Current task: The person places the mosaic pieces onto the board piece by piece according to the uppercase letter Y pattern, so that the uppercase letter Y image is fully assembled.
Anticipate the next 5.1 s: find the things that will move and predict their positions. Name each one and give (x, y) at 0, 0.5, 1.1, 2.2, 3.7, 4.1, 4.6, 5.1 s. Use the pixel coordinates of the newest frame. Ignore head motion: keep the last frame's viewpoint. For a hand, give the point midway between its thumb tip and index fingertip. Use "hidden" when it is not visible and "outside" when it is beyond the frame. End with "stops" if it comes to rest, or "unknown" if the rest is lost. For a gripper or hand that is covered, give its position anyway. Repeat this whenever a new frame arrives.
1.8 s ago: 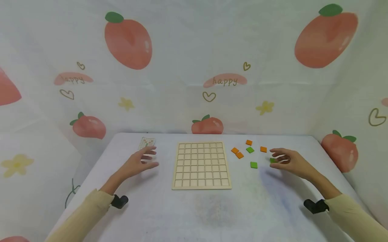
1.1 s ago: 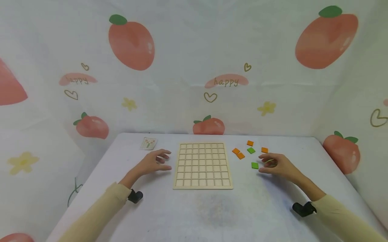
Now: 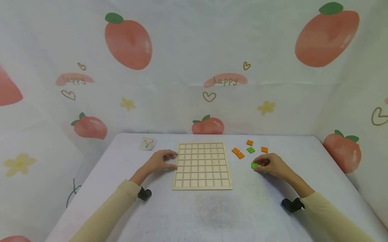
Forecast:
green square mosaic tile: (255, 165) (255, 164) (242, 162) (216, 168) (202, 175) stops
right hand: (253, 168) (253, 167) (241, 165) (214, 170) (199, 177) (199, 177) (202, 177) (221, 172)

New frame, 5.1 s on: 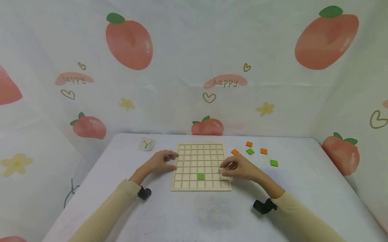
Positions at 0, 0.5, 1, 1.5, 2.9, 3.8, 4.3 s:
green square mosaic tile: (274, 163) (274, 163) (274, 163) (274, 163) (272, 162) (257, 159) (243, 159)
right hand: (220, 173) (245, 170) (265, 166) (275, 161) (269, 165) (256, 162) (241, 162)

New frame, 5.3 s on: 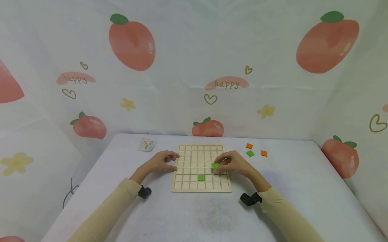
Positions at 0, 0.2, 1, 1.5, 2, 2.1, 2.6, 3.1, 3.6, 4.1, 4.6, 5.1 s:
green square mosaic tile: (216, 166) (212, 167) (204, 170) stops
right hand: (215, 168) (210, 169) (201, 171) (199, 172) (198, 172) (198, 172) (198, 173) (200, 171) (213, 169) (232, 171) (249, 174) (262, 170)

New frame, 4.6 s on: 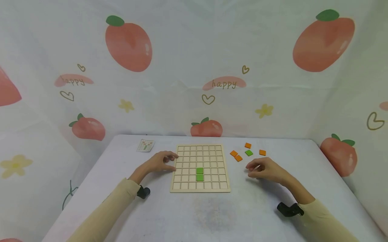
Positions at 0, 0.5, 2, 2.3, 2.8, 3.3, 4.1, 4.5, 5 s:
right hand: (247, 173) (261, 169) (248, 155) stops

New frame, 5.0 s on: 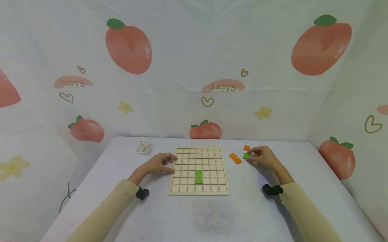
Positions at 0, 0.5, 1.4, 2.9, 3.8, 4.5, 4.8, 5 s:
green square mosaic tile: (247, 156) (246, 157) (232, 164) (204, 165) (199, 167) stops
right hand: (247, 158) (246, 159) (232, 166) (202, 167) (197, 169) (196, 169) (200, 168) (208, 167)

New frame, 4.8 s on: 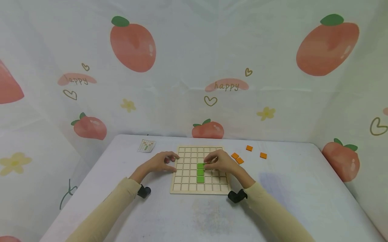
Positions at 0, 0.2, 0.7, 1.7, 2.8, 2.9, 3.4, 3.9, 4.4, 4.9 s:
orange square mosaic tile: (239, 161) (239, 161) (239, 161) (239, 161) (239, 160) (239, 160) (239, 161) (234, 157) (224, 157) (215, 158)
right hand: (203, 166) (210, 166) (231, 167) (249, 164) (239, 162) (239, 162) (240, 163) (235, 160) (223, 158) (214, 159)

